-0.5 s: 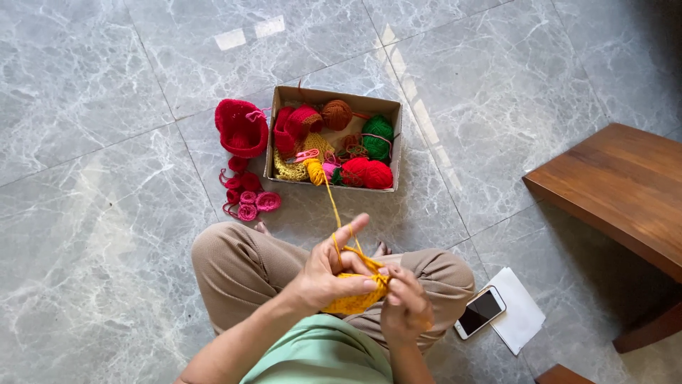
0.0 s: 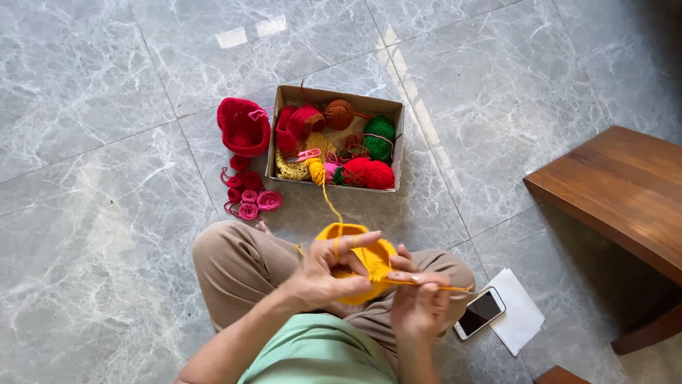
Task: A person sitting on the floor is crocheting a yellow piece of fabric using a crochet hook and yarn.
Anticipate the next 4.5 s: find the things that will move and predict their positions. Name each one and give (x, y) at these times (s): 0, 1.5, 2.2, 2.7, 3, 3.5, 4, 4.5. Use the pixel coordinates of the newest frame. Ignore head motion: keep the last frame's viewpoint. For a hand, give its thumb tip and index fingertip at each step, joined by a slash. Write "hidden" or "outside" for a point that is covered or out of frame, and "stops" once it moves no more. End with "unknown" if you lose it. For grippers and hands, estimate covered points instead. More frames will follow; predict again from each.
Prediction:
yellow crocheted piece: (358, 262) (348, 308) (359, 308) (350, 318) (348, 283) (360, 333) (359, 331) (356, 298)
orange crochet hook: (426, 285) (418, 287) (419, 286) (427, 303) (416, 289) (407, 320) (422, 320) (409, 318)
left hand: (364, 285)/(376, 238) (352, 301)/(377, 273) (368, 293)/(366, 217) (354, 300)/(383, 237) (384, 303)/(374, 225) (364, 330)/(369, 260) (349, 318)/(363, 263) (369, 289)/(372, 233)
right hand: (433, 290)/(418, 282) (432, 290)/(419, 286) (433, 292)/(421, 282) (445, 310)/(430, 300) (420, 292)/(408, 281) (415, 325)/(417, 319) (433, 325)/(424, 316) (387, 301)/(389, 292)

